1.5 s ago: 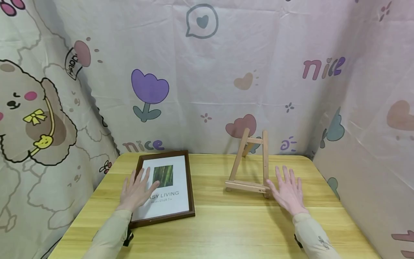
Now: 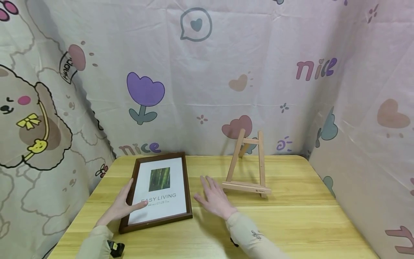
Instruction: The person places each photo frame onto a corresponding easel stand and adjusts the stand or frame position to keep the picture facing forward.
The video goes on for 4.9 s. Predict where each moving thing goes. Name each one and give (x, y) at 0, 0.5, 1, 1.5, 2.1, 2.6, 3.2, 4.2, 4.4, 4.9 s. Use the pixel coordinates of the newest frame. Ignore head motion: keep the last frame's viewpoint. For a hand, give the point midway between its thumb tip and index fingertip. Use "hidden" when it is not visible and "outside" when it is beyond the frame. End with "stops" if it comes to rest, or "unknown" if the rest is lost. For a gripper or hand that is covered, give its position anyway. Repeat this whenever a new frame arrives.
brown wooden photo frame: (158, 191) (158, 191) (158, 191) (159, 189) (159, 189) (159, 187) (159, 181) (162, 173) (164, 171) (167, 166)
left hand: (132, 193) (131, 202) (126, 210) (124, 211) (125, 212) (125, 210) (125, 207) (129, 200) (130, 199) (135, 195)
right hand: (193, 187) (183, 194) (183, 200) (182, 203) (183, 204) (183, 201) (183, 197) (188, 192) (190, 191) (194, 187)

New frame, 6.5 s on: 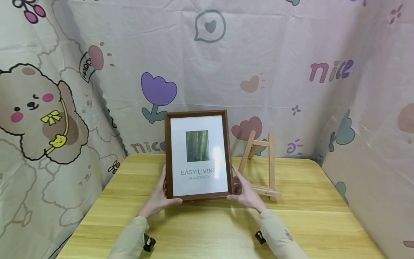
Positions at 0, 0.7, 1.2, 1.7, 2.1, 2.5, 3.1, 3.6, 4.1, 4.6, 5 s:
brown wooden photo frame: (199, 155) (214, 153) (227, 151) (239, 148) (246, 147) (251, 147) (258, 147) stops
left hand: (169, 184) (184, 180) (197, 178) (209, 174) (215, 171) (219, 170) (225, 169) stops
right hand: (226, 182) (241, 183) (255, 183) (266, 181) (273, 180) (276, 182) (281, 183) stops

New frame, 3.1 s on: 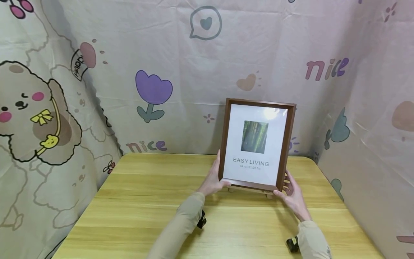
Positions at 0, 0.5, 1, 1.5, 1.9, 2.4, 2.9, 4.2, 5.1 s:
brown wooden photo frame: (255, 145) (255, 145) (256, 145) (258, 145) (258, 145) (257, 145) (257, 145) (244, 144) (233, 143)
light wooden easel stand: (250, 190) (250, 190) (250, 190) (250, 190) (250, 190) (250, 190) (250, 189) (240, 187) (230, 187)
left hand: (222, 168) (221, 168) (223, 170) (224, 170) (224, 170) (224, 170) (223, 170) (212, 170) (203, 171)
right hand: (278, 181) (276, 183) (275, 182) (275, 182) (275, 183) (277, 181) (277, 180) (264, 177) (255, 175)

